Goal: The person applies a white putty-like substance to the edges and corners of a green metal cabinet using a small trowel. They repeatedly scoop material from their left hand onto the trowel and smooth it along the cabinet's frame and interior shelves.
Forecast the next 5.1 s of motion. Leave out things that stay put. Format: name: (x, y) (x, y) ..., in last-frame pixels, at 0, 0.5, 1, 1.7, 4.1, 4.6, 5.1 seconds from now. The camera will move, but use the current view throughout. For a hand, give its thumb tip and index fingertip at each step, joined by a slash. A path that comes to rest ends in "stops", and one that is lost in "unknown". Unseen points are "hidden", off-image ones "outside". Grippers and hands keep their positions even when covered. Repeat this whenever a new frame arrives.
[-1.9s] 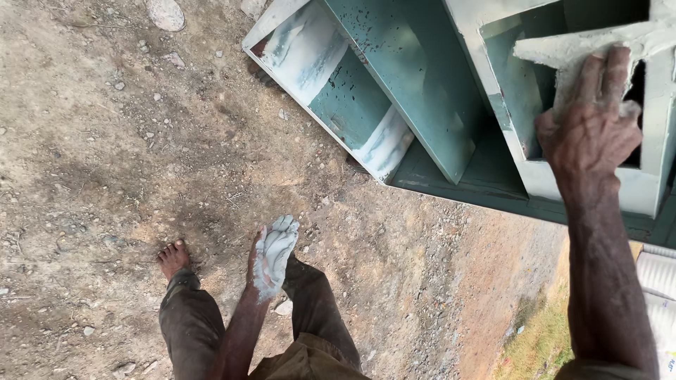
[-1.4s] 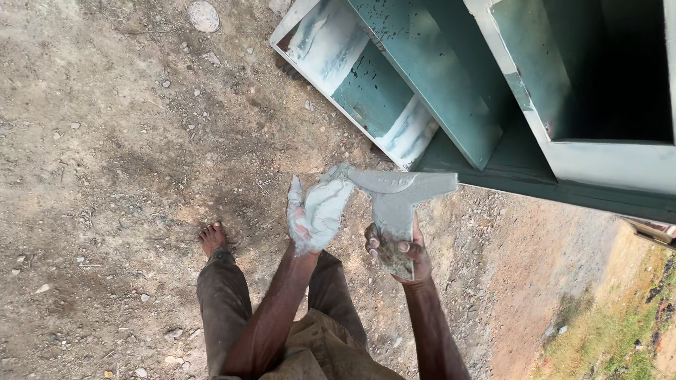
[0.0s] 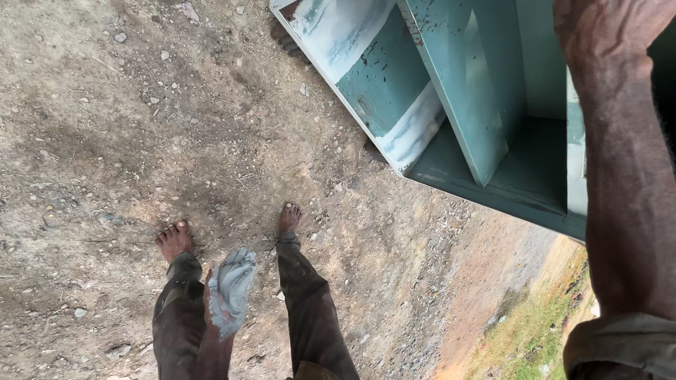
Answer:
T-shaped putty trowel: hidden (539, 214) (326, 278) (438, 278) hidden hidden (545, 230)
lump of white putty: (235, 287) (295, 241) (319, 247) (320, 264) (216, 276) (218, 275) (309, 239)
left hand: (213, 267)/(238, 251) (278, 220)/(302, 205) (290, 230)/(336, 208) (279, 230)/(340, 227) (188, 264)/(220, 244) (188, 256)/(223, 244) (290, 212)/(320, 204)
right hand: outside/(602, 5) (522, 241)/(542, 207) (338, 324)/(342, 282) (438, 304)/(430, 274) unknown

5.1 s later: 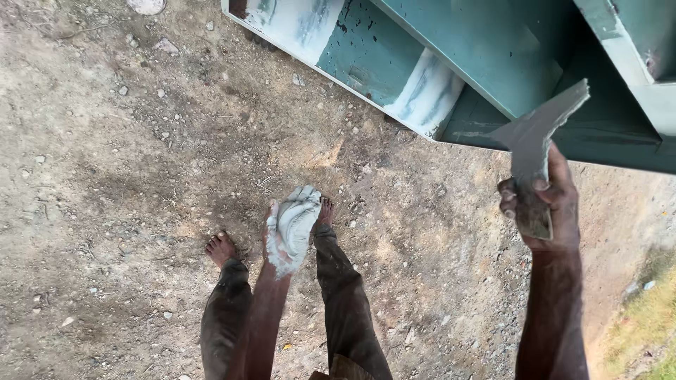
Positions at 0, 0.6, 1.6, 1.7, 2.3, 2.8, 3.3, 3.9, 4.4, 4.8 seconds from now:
T-shaped putty trowel: (531, 153) (393, 256) outside outside (521, 223) outside outside outside (450, 247) (650, 66)
lump of white putty: (295, 227) (341, 241) (219, 315) (246, 298) (417, 205) (284, 281) (297, 288) (407, 238) (478, 211) (371, 238)
left hand: (269, 203)/(300, 191) (289, 220)/(341, 186) (178, 295)/(218, 267) (205, 274)/(245, 244) (358, 158)/(450, 143) (249, 256)/(287, 234) (266, 265)/(300, 250) (388, 209)/(417, 196) (446, 185)/(501, 163) (337, 208)/(377, 185)
right hand: (534, 186)/(539, 150) (402, 292)/(400, 248) outside outside (539, 253)/(508, 212) outside outside outside (458, 299)/(475, 252) (582, 142)/(659, 68)

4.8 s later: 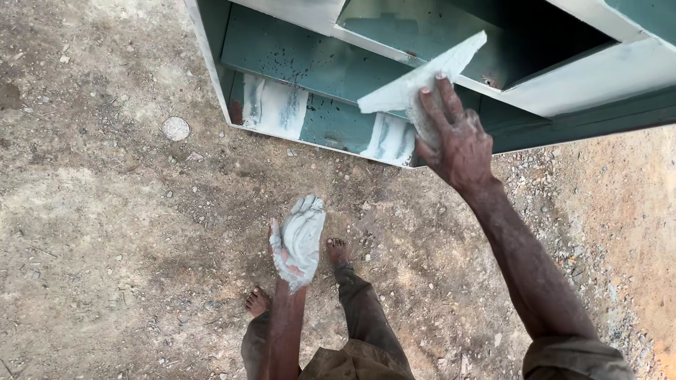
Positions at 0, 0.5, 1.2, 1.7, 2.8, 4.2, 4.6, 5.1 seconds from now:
T-shaped putty trowel: (425, 89) (388, 5) (578, 87) (413, 232) outside (385, 261) (446, 179) (403, 98)
lump of white putty: (303, 237) (276, 293) (335, 244) (366, 217) (265, 289) (349, 237) (291, 258) (254, 249)
left hand: (271, 220)/(302, 200) (248, 277)/(273, 257) (314, 226)/(338, 211) (334, 190)/(379, 180) (240, 273)/(265, 255) (302, 219)/(355, 185) (255, 225)/(296, 205) (209, 234)/(252, 204)
right hand: (418, 141)/(423, 90) (423, 40)/outside (546, 140)/(573, 95) (406, 264)/(407, 224) (425, 34)/outside (388, 306)/(387, 258) (437, 224)/(453, 180) (407, 151)/(424, 103)

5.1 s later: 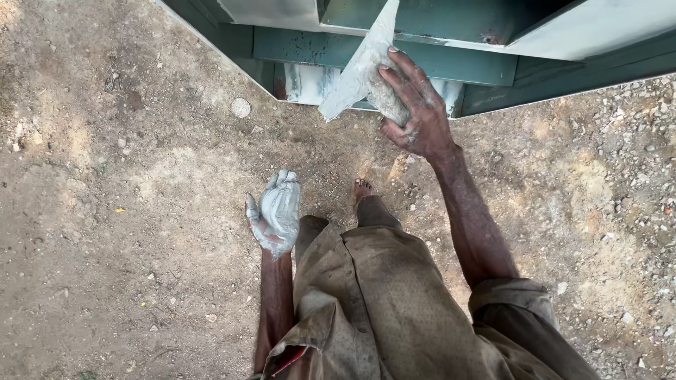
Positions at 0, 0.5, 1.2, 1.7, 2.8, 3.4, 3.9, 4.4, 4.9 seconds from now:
T-shaped putty trowel: (370, 72) (380, 45) (448, 165) (421, 138) (506, 189) (492, 202) (447, 189) (596, 145) (663, 64)
lump of white putty: (280, 209) (286, 187) (356, 148) (395, 114) (503, 171) (469, 145) (452, 127) (406, 140) (400, 158)
left hand: (245, 198)/(276, 175) (250, 172)/(283, 148) (321, 114)/(380, 99) (383, 71)/(417, 82) (437, 67)/(477, 95) (477, 96)/(511, 112) (471, 83)/(475, 117) (426, 111)/(434, 130) (413, 128)/(418, 146)
right hand: (387, 117)/(384, 74) (404, 86)/(396, 40) (458, 184)/(441, 156) (441, 159)/(427, 133) (478, 231)/(497, 185) (464, 225)/(490, 196) (452, 219)/(454, 188) (587, 159)/(598, 145) (670, 59)/(674, 52)

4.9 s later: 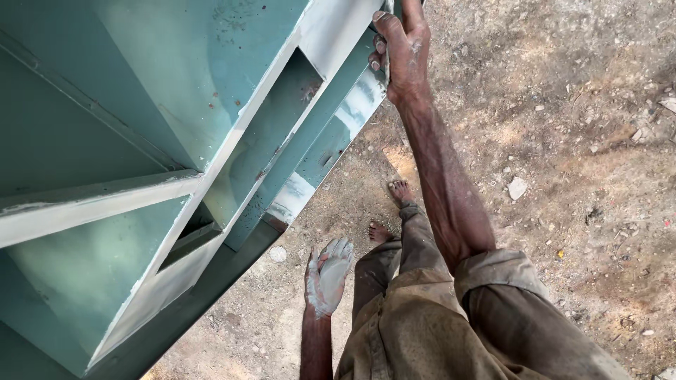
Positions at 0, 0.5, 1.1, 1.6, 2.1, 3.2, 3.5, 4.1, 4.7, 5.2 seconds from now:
T-shaped putty trowel: (387, 21) (382, 34) (322, 56) (315, 130) (390, 246) (413, 67) (396, 79) (338, 108) (396, 230) (421, 53)
lump of white putty: (333, 278) (330, 283) (316, 290) (285, 259) (324, 233) (345, 283) (349, 289) (318, 285) (383, 206) hidden
left hand: (314, 251)/(339, 239) (311, 256)/(335, 243) (294, 271)/(319, 262) (251, 234)/(285, 210) (286, 218)/(331, 181) (330, 258)/(349, 246) (334, 264)/(352, 252) (296, 261)/(312, 237) (366, 193)/(377, 186) (363, 248)/(373, 238)
right hand: (382, 20)/outside outside (311, 71)/(346, 31) (306, 179)/(325, 126) (395, 282)/(392, 239) (421, 35)/(412, 42) (408, 47)/(401, 42) (335, 144)/(352, 107) (434, 227)/(398, 227) (417, 59)/(416, 50)

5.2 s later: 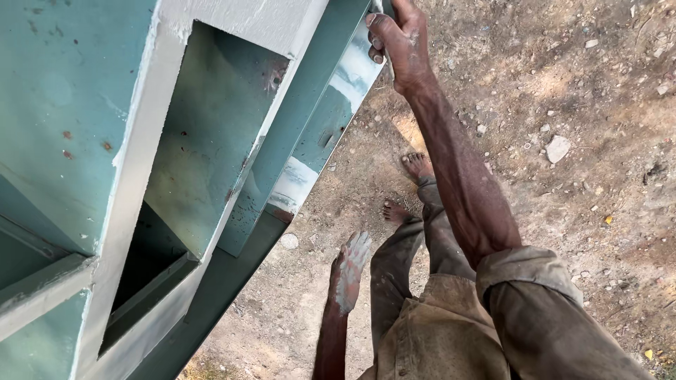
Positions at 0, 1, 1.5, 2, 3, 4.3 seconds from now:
T-shaped putty trowel: (378, 11) (377, 56) (321, 75) (289, 243) (340, 170) (265, 135)
lump of white putty: hidden hidden hidden hidden (317, 289) (355, 306)
left hand: (343, 247)/(358, 232) (336, 252)/(352, 237) (328, 262)/(343, 246) (252, 212)/(283, 189) (291, 261)/(314, 243) (330, 289)/(349, 268)
right hand: (372, 20)/(372, 6) (367, 19)/(364, 18) (302, 85)/(326, 39) (316, 283)/(294, 243) (353, 201)/(346, 165) (280, 147)/(270, 136)

